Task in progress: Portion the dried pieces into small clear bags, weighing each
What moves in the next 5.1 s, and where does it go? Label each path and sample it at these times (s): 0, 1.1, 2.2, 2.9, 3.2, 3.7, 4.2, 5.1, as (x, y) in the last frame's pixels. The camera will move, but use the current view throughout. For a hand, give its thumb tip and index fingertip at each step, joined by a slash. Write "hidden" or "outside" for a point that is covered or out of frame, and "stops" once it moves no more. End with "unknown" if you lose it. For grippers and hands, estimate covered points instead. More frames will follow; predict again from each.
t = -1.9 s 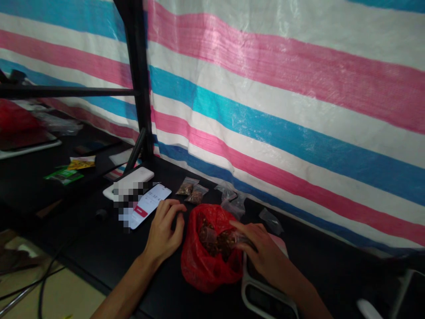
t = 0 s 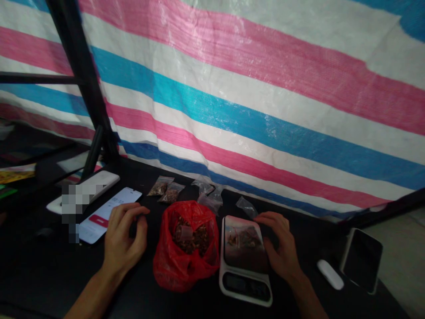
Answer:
small clear zip bag of dried pieces: (243, 237) (223, 237) (221, 233) (243, 238) (242, 241) (242, 241) (242, 241) (230, 235)
left hand: (143, 215)/(149, 213) (149, 221)/(157, 219) (156, 229)/(164, 227) (140, 221)/(147, 218) (144, 222)/(151, 220) (143, 221)/(149, 218) (141, 220)/(147, 218) (147, 226)/(153, 226)
right hand: (265, 236)/(255, 223) (225, 242)/(212, 227) (222, 234)/(213, 223) (249, 244)/(237, 221) (266, 235)/(254, 209) (266, 233)/(254, 210) (262, 233)/(251, 212) (230, 237)/(219, 221)

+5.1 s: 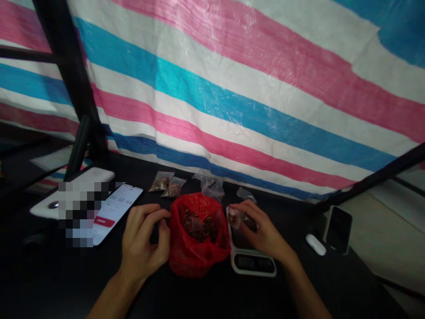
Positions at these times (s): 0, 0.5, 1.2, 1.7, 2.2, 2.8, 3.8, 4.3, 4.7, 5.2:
small clear zip bag of dried pieces: (241, 219) (228, 224) (251, 220) (251, 222) (255, 220) (243, 205) (214, 210) (215, 210) (210, 207) (173, 189)
left hand: (162, 218)/(170, 216) (179, 226)/(189, 225) (167, 216)/(175, 214) (162, 214)/(168, 211) (162, 214)/(170, 213) (211, 210)/(219, 204) (209, 195)/(215, 189) (211, 198)/(218, 191) (207, 193)/(210, 186) (180, 176)/(181, 164)
right hand: (239, 222)/(228, 208) (228, 230)/(215, 210) (262, 230)/(240, 208) (264, 217)/(250, 204) (261, 231)/(244, 205) (238, 203)/(239, 183) (224, 198)/(228, 189) (220, 200)/(223, 191) (214, 195)/(216, 186) (209, 164)/(205, 157)

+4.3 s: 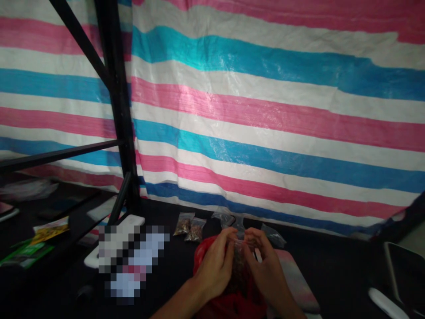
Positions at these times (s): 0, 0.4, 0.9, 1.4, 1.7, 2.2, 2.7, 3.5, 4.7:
small clear zip bag of dried pieces: (238, 254) (233, 251) (196, 233) (173, 221) (175, 220) (179, 220) stops
small clear zip bag: hidden hidden (221, 211) (216, 213) (225, 215) (231, 231) (229, 235) (218, 244) (214, 241)
small clear plastic scoop cup: (220, 273) (220, 273) (220, 273) (220, 273) (220, 273) (220, 273) (220, 273) (227, 270) (240, 270)
left hand: (232, 241)/(238, 232) (228, 236)/(230, 228) (201, 217)/(201, 206) (195, 217)/(194, 210) (202, 222)/(204, 218) (225, 239)/(232, 232) (226, 238)/(231, 233) (219, 248)/(230, 237) (225, 247)/(224, 244)
right hand: (242, 243)/(244, 232) (235, 238)/(236, 227) (226, 203)/(222, 197) (216, 211)/(210, 206) (225, 210)/(222, 205) (235, 214)/(230, 216) (236, 242)/(231, 234) (234, 277)/(227, 268) (251, 278)/(238, 262)

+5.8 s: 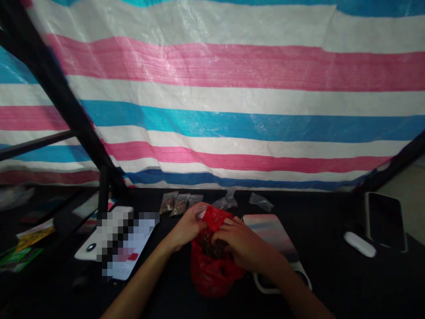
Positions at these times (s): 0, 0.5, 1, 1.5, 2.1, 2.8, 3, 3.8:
small clear zip bag: (201, 214) (201, 209) (207, 214) (207, 216) (213, 221) (198, 214) (197, 224) (191, 225)
small clear plastic scoop cup: (218, 243) (216, 237) (218, 214) (218, 215) (218, 218) (225, 214) (226, 220) (212, 228)
left hand: (210, 226)/(216, 211) (209, 214)/(211, 204) (211, 217)/(216, 203) (212, 220)/(216, 207) (218, 225)/(218, 216) (209, 215)/(206, 211) (207, 226)/(204, 221) (202, 230)/(196, 229)
right hand: (230, 248)/(215, 250) (225, 244)/(211, 238) (222, 220)/(215, 208) (220, 223)/(213, 209) (218, 225)/(212, 214) (229, 218)/(225, 209) (228, 222)/(223, 216) (217, 233)/(207, 224)

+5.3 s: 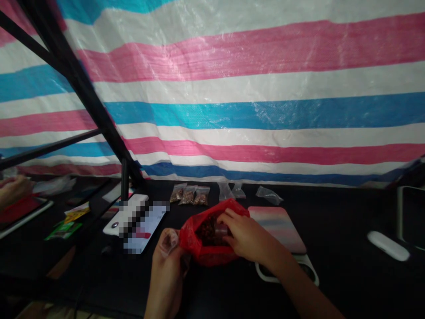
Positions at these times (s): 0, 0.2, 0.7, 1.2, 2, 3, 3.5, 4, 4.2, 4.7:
small clear zip bag: (170, 241) (175, 230) (171, 230) (206, 211) (207, 220) (202, 257) (177, 261) (172, 246) (162, 253) (191, 249)
small clear plastic scoop cup: (221, 229) (220, 230) (213, 226) (219, 202) (208, 214) (219, 233) (216, 241) (211, 238) (204, 235) (197, 243)
left hand: (188, 244)/(176, 246) (189, 242)/(178, 238) (188, 228)/(180, 224) (215, 211)/(212, 206) (217, 221)/(217, 214) (205, 254)/(199, 252) (191, 245)/(184, 248) (186, 235)/(181, 235) (176, 238)/(170, 237) (198, 245)/(193, 233)
right hand: (228, 237)/(219, 230) (226, 235)/(217, 228) (218, 232)/(207, 222) (225, 210)/(218, 200) (220, 218)/(204, 211) (227, 235)/(215, 233) (225, 246)/(212, 242) (214, 245)/(201, 235) (211, 242)/(199, 231) (208, 246)/(188, 237)

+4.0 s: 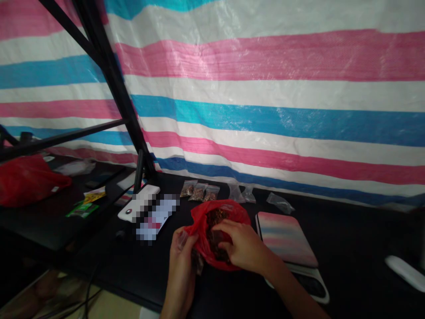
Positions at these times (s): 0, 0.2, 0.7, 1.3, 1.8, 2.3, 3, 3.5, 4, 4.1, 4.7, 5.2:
small clear zip bag: (183, 239) (175, 245) (200, 246) (195, 245) (204, 272) (196, 256) (186, 263) (191, 260) (190, 249) (188, 251) (197, 251) (193, 245)
small clear plastic scoop cup: (220, 237) (214, 233) (209, 240) (218, 231) (217, 246) (212, 234) (217, 232) (216, 241) (215, 234) (219, 231) (200, 242) (206, 246)
left hand: (198, 231)/(192, 230) (189, 232)/(182, 231) (207, 243)/(202, 230) (202, 239)/(198, 232) (211, 258)/(205, 260) (207, 245)/(200, 241) (200, 248)/(189, 247) (203, 250)/(194, 250) (202, 243)/(196, 244) (200, 241)/(194, 243) (207, 244)/(202, 233) (197, 247)/(188, 230)
right hand: (223, 245)/(210, 233) (221, 241)/(209, 229) (219, 245)/(200, 233) (225, 238)/(211, 231) (228, 250)/(212, 245) (222, 240)/(210, 229) (224, 235)/(209, 229) (222, 248)/(211, 239) (221, 240)/(213, 229) (221, 238)/(213, 228) (212, 241)/(197, 238) (205, 255)/(200, 244)

